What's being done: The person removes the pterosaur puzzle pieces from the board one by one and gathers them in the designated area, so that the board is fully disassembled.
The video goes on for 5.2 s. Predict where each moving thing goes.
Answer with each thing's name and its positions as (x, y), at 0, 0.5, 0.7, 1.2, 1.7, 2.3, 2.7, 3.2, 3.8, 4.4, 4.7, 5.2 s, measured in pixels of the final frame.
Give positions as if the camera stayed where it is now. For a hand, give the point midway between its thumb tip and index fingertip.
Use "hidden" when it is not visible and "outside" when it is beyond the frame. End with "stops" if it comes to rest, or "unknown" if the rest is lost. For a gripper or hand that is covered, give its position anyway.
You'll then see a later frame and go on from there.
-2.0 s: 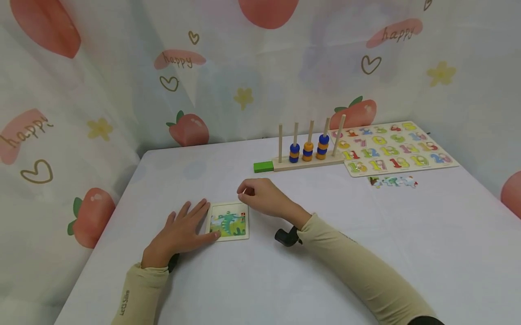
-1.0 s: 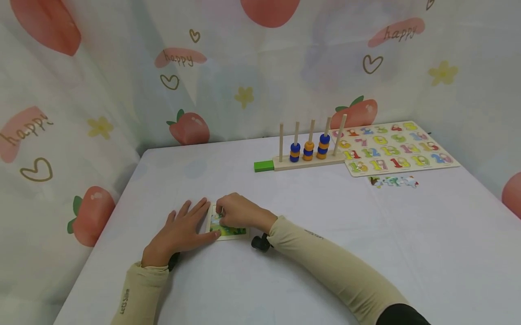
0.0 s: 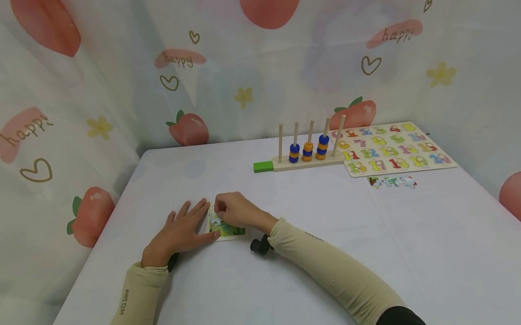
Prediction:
pale blue and white puzzle piece: (216, 219) (219, 218) (225, 216) (245, 211) (263, 207) (289, 202) (307, 198) (336, 194) (367, 196) (378, 193) (381, 194) (383, 195)
right hand: (228, 214) (232, 211) (237, 209) (257, 205) (276, 202) (302, 197) (318, 192) (347, 188) (378, 191) (391, 190) (394, 190) (395, 190)

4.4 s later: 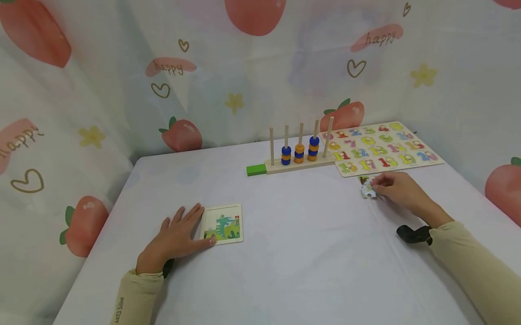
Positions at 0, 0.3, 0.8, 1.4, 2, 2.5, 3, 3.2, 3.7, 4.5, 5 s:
right hand: (380, 188) (383, 188) (385, 188) (368, 180) (327, 183) (303, 189) (279, 196) (268, 200) (245, 210) (231, 217) (232, 219)

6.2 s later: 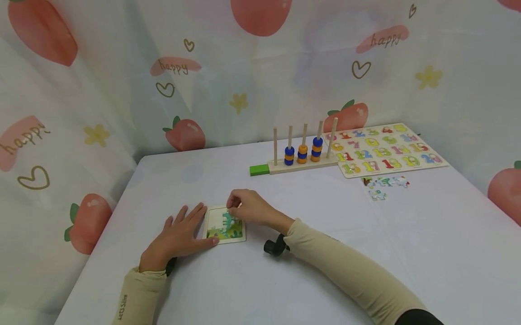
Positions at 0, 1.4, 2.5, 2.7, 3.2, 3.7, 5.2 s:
teal pterosaur body puzzle piece: (228, 219) (280, 207) (333, 192) (346, 191) (375, 187) (391, 188) hidden
right hand: (238, 210) (290, 196) (341, 183) (354, 180) (382, 177) (401, 179) (377, 178)

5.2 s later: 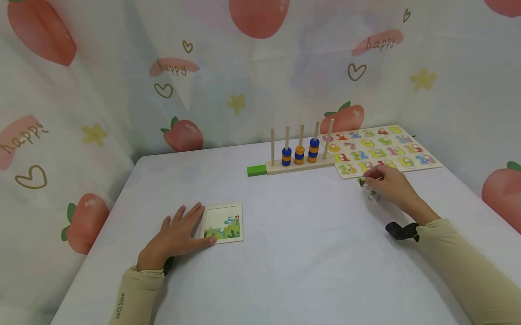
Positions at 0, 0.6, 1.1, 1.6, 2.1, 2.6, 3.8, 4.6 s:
right hand: (373, 179) (332, 186) (300, 194) (271, 206) (252, 213) (241, 220) (240, 216) (243, 214)

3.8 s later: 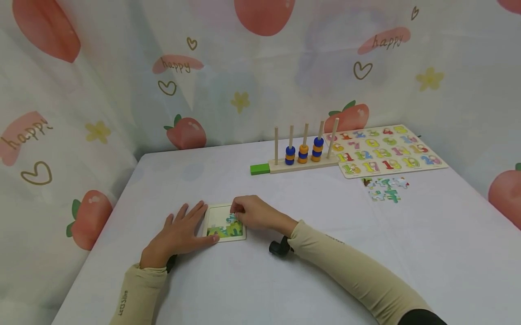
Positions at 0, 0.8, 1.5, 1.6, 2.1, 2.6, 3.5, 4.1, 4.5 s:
blue-green puzzle piece with red detail: (234, 219) (235, 218) (263, 210) (267, 209) (288, 201) (313, 194) (370, 184) (396, 183) (407, 189)
right hand: (243, 215) (246, 213) (273, 206) (277, 204) (299, 198) (323, 190) (381, 178) (407, 178) (419, 183)

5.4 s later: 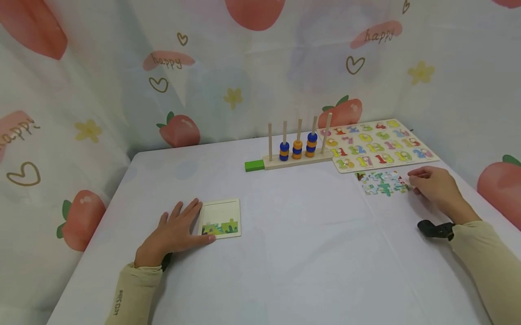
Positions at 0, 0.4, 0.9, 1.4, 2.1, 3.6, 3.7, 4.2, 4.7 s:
right hand: (418, 176) (389, 167) (345, 167) (310, 178) (267, 197) (218, 222) (218, 222) (217, 221) (218, 217)

